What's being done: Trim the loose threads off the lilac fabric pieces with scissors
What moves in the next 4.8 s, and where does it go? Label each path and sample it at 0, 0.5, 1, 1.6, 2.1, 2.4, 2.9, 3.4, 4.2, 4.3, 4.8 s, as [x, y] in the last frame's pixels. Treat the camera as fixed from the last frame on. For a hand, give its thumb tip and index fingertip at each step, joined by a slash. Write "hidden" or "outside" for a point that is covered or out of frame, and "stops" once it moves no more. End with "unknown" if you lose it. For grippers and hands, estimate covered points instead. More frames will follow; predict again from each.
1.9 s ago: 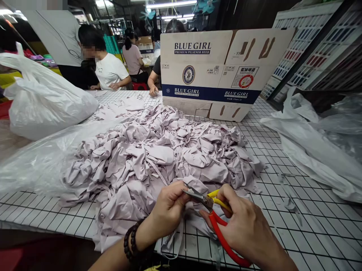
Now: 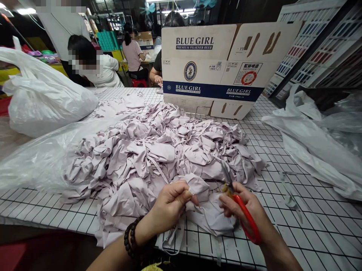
red and yellow handled scissors: [233, 195] [219, 202] [213, 202] [206, 201] [211, 205] [213, 221] [203, 198] [204, 187] [210, 202] [210, 202] [211, 205]
lilac fabric piece: [198, 196] [182, 190] [198, 229] [173, 178] [174, 178] [177, 181] [172, 179] [172, 169] [171, 172] stops
left hand: [194, 191]/[196, 207] [153, 165]/[155, 173] [118, 159]/[117, 193] [153, 159]/[152, 159] [187, 193]/[194, 202] [194, 196]/[199, 200] [191, 195]/[196, 205] [189, 184]/[194, 199] [191, 186]/[190, 201] [191, 187]/[190, 201] [192, 189]/[193, 204]
right hand: [215, 197]/[225, 201] [204, 199]/[215, 197] unknown

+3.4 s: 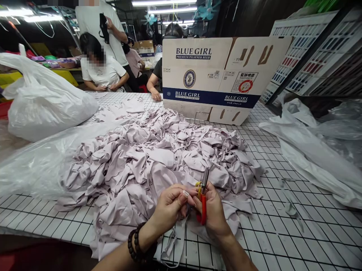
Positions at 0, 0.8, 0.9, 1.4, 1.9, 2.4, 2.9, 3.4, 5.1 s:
red and yellow handled scissors: [203, 194] [210, 210] [210, 210] [210, 213] [211, 215] [211, 216] [209, 216] [222, 212] [223, 184]
left hand: [189, 192]/[193, 207] [190, 193]/[189, 209] [190, 194]/[189, 209] [191, 196]/[193, 212] [192, 199]/[196, 213] [192, 199]/[195, 215] [192, 202]/[194, 216] [196, 199]/[196, 215] [179, 161]/[176, 162]
right hand: [186, 195]/[199, 191] [206, 212]/[218, 208] [205, 211]/[218, 208] [204, 213]/[219, 213] [205, 215]/[221, 216] [204, 218]/[218, 216] [202, 218]/[219, 217] [203, 217]/[212, 207] [210, 184]/[210, 190]

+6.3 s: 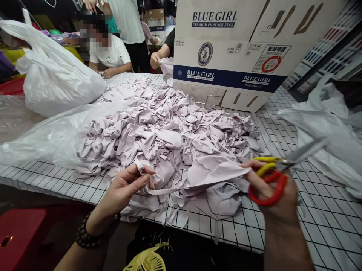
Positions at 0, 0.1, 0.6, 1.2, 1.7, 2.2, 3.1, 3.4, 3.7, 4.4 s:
red and yellow handled scissors: [278, 168] [291, 176] [206, 204] [218, 222] [240, 221] [234, 217] [225, 210] [220, 209] stops
lilac fabric piece: [212, 174] [215, 175] [196, 191] [203, 194] [213, 191] [209, 187] [214, 184] stops
left hand: [148, 177]/[152, 174] [155, 179]/[159, 177] [188, 240]/[204, 250] [209, 209]/[207, 228] [211, 203]/[210, 210] [211, 205]/[213, 210] [201, 190]/[202, 204] [201, 193]/[200, 208] [204, 197]/[204, 209] [206, 198]/[205, 209]
right hand: [241, 167]/[249, 163] [256, 175]/[269, 174] [191, 206]/[204, 204] [200, 219]/[211, 213] [221, 215]/[233, 214] unknown

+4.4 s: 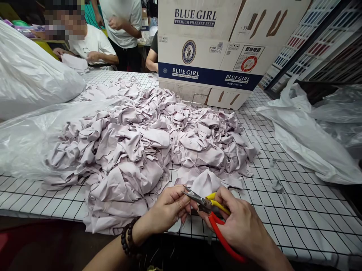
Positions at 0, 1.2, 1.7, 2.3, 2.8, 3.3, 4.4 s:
red and yellow handled scissors: [211, 209] [217, 203] [215, 217] [216, 216] [216, 217] [217, 217] [216, 221]
lilac fabric piece: [205, 182] [200, 190] [206, 188] stops
left hand: [196, 198]/[196, 209] [194, 204]/[196, 218] [198, 208]/[207, 219] [199, 208]/[207, 221] [199, 207]/[204, 222] [198, 206]/[202, 223] [199, 208]/[201, 226]
right hand: [204, 212]/[221, 210] [206, 203]/[219, 198] [214, 219]/[223, 217] [215, 218]/[228, 218] [214, 218]/[225, 218] [209, 221]/[226, 219] [205, 225]/[223, 220]

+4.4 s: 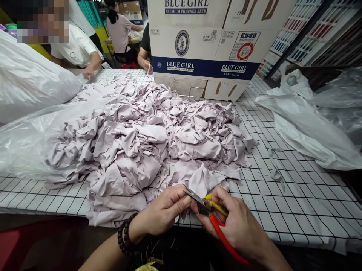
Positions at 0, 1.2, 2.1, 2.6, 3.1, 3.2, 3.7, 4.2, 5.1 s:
red and yellow handled scissors: [211, 210] [212, 212] [223, 195] [275, 220] outside [319, 148] [255, 145] [262, 118] [220, 181]
lilac fabric piece: [201, 181] [203, 182] [196, 182] [217, 200] [241, 203] [233, 201] [225, 191] [218, 172] [194, 182]
left hand: [193, 198]/[196, 215] [195, 201]/[197, 218] [212, 227]/[216, 230] [194, 161]/[191, 164] [143, 169]/[136, 191] [156, 180]/[145, 196] [198, 188]/[194, 179] [197, 184]/[190, 185] [201, 186]/[210, 197]
right hand: [201, 214]/[218, 209] [202, 218]/[218, 212] [212, 195]/[208, 197] [249, 216]/[250, 218] [302, 175]/[307, 174] [274, 155]/[280, 156] [235, 153]/[244, 147] [234, 132]/[245, 126] [197, 188]/[208, 178]

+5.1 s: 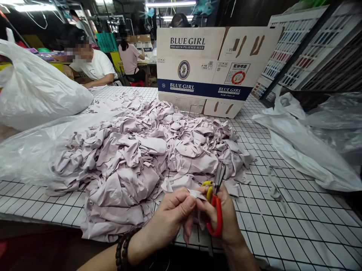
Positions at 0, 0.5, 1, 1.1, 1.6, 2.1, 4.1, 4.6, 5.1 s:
red and yellow handled scissors: [214, 195] [226, 209] [206, 212] [204, 211] [204, 212] [202, 212] hidden hidden [215, 177]
lilac fabric piece: [189, 194] [196, 197] [191, 192] [191, 192] [190, 192] [189, 191] [149, 158] hidden hidden
left hand: [195, 198]/[204, 210] [187, 190]/[192, 204] [187, 195]/[183, 217] [187, 195]/[182, 217] [186, 196]/[186, 213] [187, 196]/[188, 209] [148, 107]/[144, 121] [139, 105]/[137, 103] [189, 167]/[193, 163]
right hand: [192, 201]/[204, 192] [205, 205]/[218, 201] [196, 213]/[210, 207] [196, 213]/[210, 207] [196, 212]/[211, 210] [198, 212]/[212, 212] unknown

